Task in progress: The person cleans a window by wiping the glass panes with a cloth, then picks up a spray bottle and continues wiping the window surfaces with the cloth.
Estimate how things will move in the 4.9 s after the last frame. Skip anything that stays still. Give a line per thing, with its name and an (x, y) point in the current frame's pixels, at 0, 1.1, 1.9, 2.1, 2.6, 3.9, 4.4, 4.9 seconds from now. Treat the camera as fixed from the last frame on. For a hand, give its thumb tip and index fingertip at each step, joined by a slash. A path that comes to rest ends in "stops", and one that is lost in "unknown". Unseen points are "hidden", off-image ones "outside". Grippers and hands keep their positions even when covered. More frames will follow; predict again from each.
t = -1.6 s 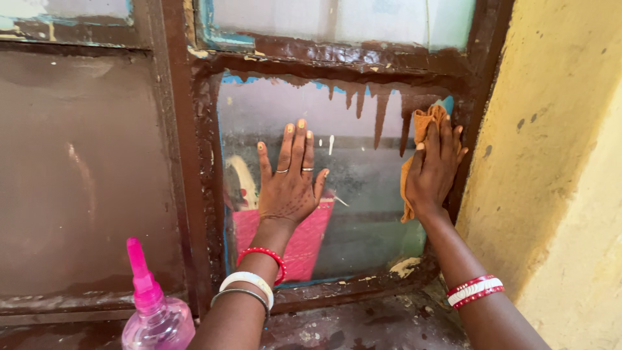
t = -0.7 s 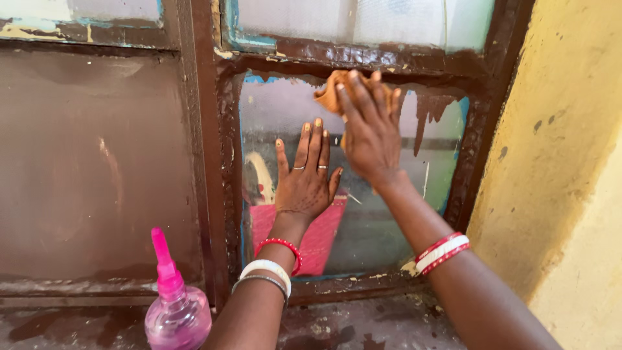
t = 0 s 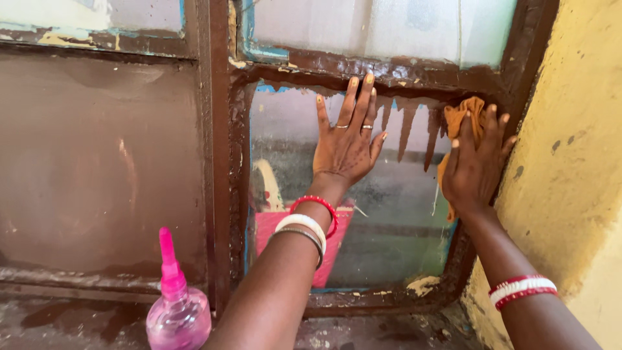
orange cloth: (463, 134) (451, 96) (474, 130) (470, 151) (476, 135) (465, 111) (395, 89) (445, 99)
left hand: (384, 132)/(372, 88) (384, 131)/(370, 89) (382, 143)/(368, 100) (381, 147)/(367, 104) (381, 150)/(367, 107) (381, 152)/(367, 109) (378, 153)/(367, 111) (380, 158)/(368, 112)
right hand: (458, 139)/(468, 113) (450, 98)/(452, 70) (467, 135)/(480, 108) (463, 157)/(475, 132) (474, 140)/(484, 112) (464, 115)/(476, 85) (394, 105)/(390, 71) (439, 103)/(446, 74)

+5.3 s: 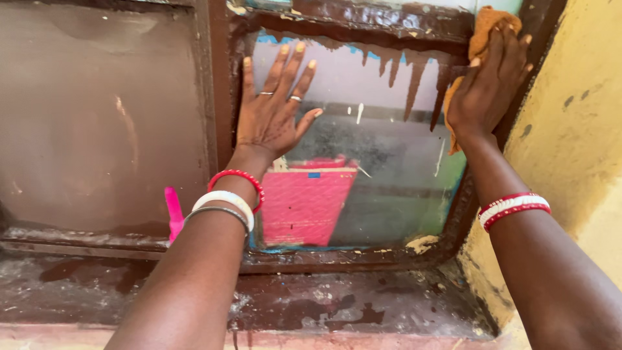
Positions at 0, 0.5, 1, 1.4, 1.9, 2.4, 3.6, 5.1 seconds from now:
orange cloth: (480, 56) (471, 59) (386, 47) (388, 51) (479, 65) (411, 52) (436, 97) (366, 166)
left hand: (319, 112)/(312, 62) (313, 113)/(302, 64) (312, 113)/(302, 66) (310, 113)/(300, 65) (308, 115)/(298, 67) (309, 114)/(298, 68) (287, 115)/(290, 70) (276, 201)/(269, 157)
right hand: (475, 59)/(495, 26) (467, 61)/(485, 29) (375, 67)/(386, 19) (389, 69)/(382, 25) (473, 75)/(490, 34) (408, 73)/(410, 26) (432, 106)/(453, 70) (365, 180)/(360, 151)

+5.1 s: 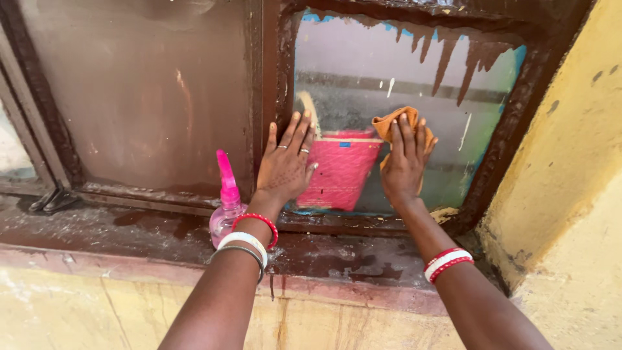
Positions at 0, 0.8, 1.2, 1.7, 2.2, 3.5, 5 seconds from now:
orange cloth: (398, 136) (270, 180) (260, 187) (265, 189) (286, 171) (431, 85) (429, 149)
pink spray bottle: (230, 206) (230, 206) (230, 206) (233, 208) (242, 199) (373, 155) (355, 211)
left hand: (316, 165)/(312, 125) (248, 196)/(247, 167) (244, 195)/(217, 158) (255, 212)/(217, 168) (258, 197)/(230, 155) (386, 152)/(370, 120) (366, 209)/(350, 179)
right hand: (397, 150)/(394, 122) (279, 189)/(264, 160) (270, 191)/(254, 165) (273, 187)/(262, 163) (295, 169)/(286, 141) (434, 100)/(425, 67) (422, 156)/(425, 133)

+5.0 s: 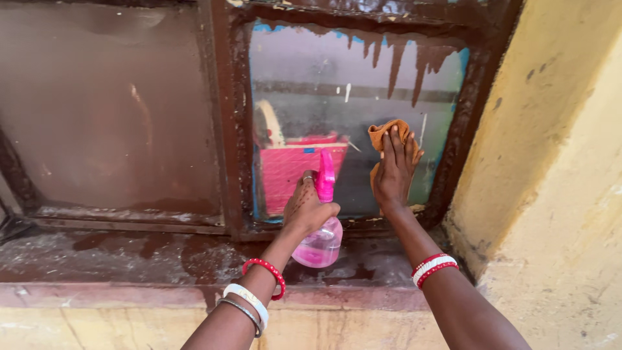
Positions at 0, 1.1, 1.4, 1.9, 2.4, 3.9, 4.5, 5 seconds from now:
orange cloth: (391, 148) (268, 173) (300, 178) (352, 177) (408, 191) (424, 187) (383, 177) (319, 164)
pink spray bottle: (322, 214) (249, 241) (275, 242) (311, 241) (347, 239) (384, 223) (332, 228) (284, 234)
left hand: (333, 212)/(317, 183) (260, 239)/(245, 208) (287, 240)/(271, 211) (323, 242)/(306, 207) (360, 239)/(341, 204) (396, 220)/(368, 190) (345, 223)/(318, 196) (295, 232)/(272, 200)
right hand: (385, 155)/(386, 133) (259, 194)/(253, 162) (293, 197)/(286, 171) (345, 189)/(348, 162) (401, 195)/(413, 173) (418, 198)/(423, 173) (378, 191)/(382, 162) (315, 179)/(311, 151)

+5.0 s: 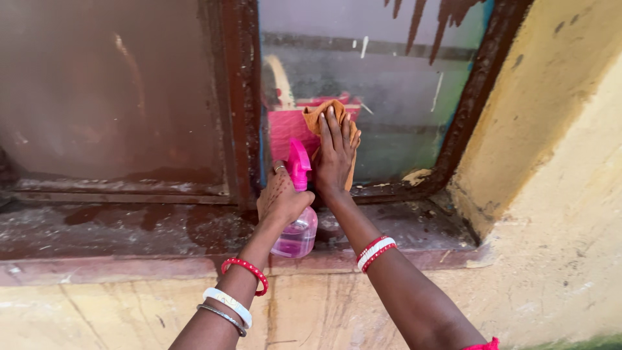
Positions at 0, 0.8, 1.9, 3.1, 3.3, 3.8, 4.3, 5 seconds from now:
orange cloth: (330, 128) (299, 139) (389, 145) (445, 132) (445, 132) (439, 136) (412, 135) (340, 130)
pink spray bottle: (296, 201) (276, 205) (350, 198) (411, 189) (412, 190) (399, 196) (377, 200) (301, 206)
left hand: (308, 199)/(282, 167) (285, 202)/(263, 173) (362, 195)/(349, 172) (424, 185)/(410, 156) (425, 189)/(409, 159) (410, 195)/(395, 166) (389, 200)/(373, 168) (311, 204)/(293, 172)
right hand: (325, 145)/(323, 114) (297, 158)/(285, 131) (386, 157)/(387, 131) (423, 149)/(444, 120) (425, 147)/(443, 120) (427, 151)/(439, 124) (391, 154)/(409, 122) (334, 150)/(334, 116)

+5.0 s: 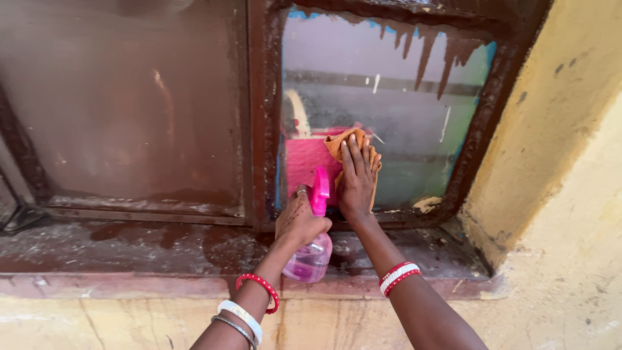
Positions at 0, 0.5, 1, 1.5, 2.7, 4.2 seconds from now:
orange cloth: (352, 156) (365, 152) (348, 163) (289, 174) (271, 179) (311, 96)
pink spray bottle: (313, 227) (281, 230) (275, 232) (250, 233) (219, 208) (226, 209)
left hand: (322, 225)/(306, 194) (292, 228)/(275, 199) (288, 229)/(271, 195) (265, 230)/(239, 193) (243, 194)/(214, 163) (303, 153)/(295, 122)
right hand: (346, 173)/(346, 142) (363, 163)/(366, 135) (341, 176)/(344, 148) (284, 184)/(279, 156) (267, 192)/(265, 164) (304, 114)/(304, 81)

